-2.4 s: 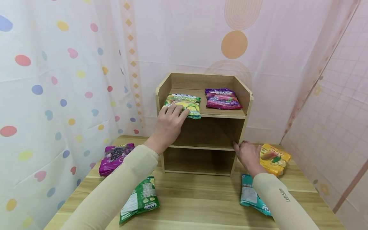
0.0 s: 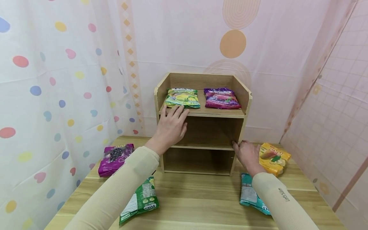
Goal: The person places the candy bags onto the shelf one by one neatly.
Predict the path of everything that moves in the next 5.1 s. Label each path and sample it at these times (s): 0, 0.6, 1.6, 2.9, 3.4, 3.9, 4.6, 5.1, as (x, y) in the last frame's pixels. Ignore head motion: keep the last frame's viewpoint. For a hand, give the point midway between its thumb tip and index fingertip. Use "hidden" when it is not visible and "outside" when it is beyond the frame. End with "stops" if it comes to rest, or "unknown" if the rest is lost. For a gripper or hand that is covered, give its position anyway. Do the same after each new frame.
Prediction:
left hand: (180, 116) (176, 120) (161, 154) (138, 179) (138, 178) (141, 177) (148, 186) (146, 184)

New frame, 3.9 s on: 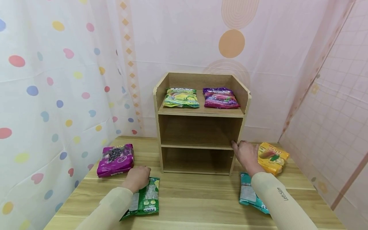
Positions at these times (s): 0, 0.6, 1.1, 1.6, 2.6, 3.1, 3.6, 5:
green Fox's candy bag: (141, 198) (143, 199) (142, 198) (143, 197) (162, 185) (159, 183) (153, 180) (151, 188)
left hand: (140, 177) (147, 186) (145, 184) (146, 179) (158, 167) (150, 165) (143, 163) (142, 170)

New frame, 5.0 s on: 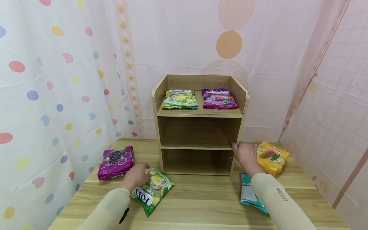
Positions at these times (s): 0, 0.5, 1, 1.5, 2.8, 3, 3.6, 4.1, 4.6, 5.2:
green Fox's candy bag: (152, 190) (156, 191) (162, 194) (172, 196) (176, 195) (176, 194) (177, 193) (178, 194) stops
left hand: (142, 172) (152, 184) (159, 188) (170, 191) (167, 189) (161, 186) (158, 191) (160, 191) (160, 188) (162, 187)

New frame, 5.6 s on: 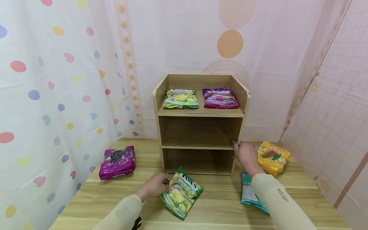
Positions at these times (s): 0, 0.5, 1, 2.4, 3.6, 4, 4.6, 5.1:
green Fox's candy bag: (182, 194) (183, 193) (184, 192) (186, 173) (187, 161) (185, 151) (181, 140) (181, 142)
left hand: (164, 185) (166, 186) (166, 184) (165, 168) (166, 157) (163, 149) (161, 139) (163, 141)

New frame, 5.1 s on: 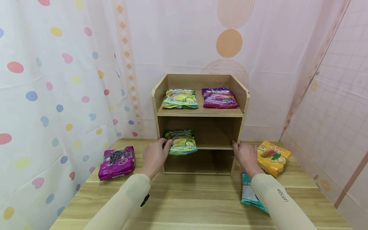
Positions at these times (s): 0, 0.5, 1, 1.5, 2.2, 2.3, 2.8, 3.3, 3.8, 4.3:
green Fox's candy bag: (181, 142) (180, 141) (180, 138) (179, 136) (179, 134) stops
left hand: (162, 141) (172, 152) (170, 148) (177, 153) (180, 154) (180, 154) (181, 154) (180, 153) (175, 151) (169, 156)

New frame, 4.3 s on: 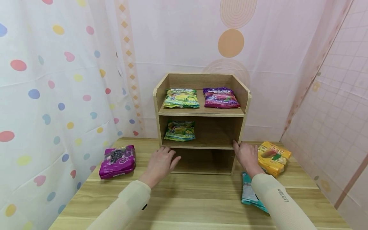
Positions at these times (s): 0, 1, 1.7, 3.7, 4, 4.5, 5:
teal candy bag: (254, 194) (254, 194) (254, 194) (260, 194) (258, 193) (256, 190) (258, 182)
left hand: (169, 155) (158, 156) (154, 150) (154, 146) stops
right hand: (228, 147) (228, 147) (228, 147) (254, 180) (251, 181) (249, 174) (246, 162)

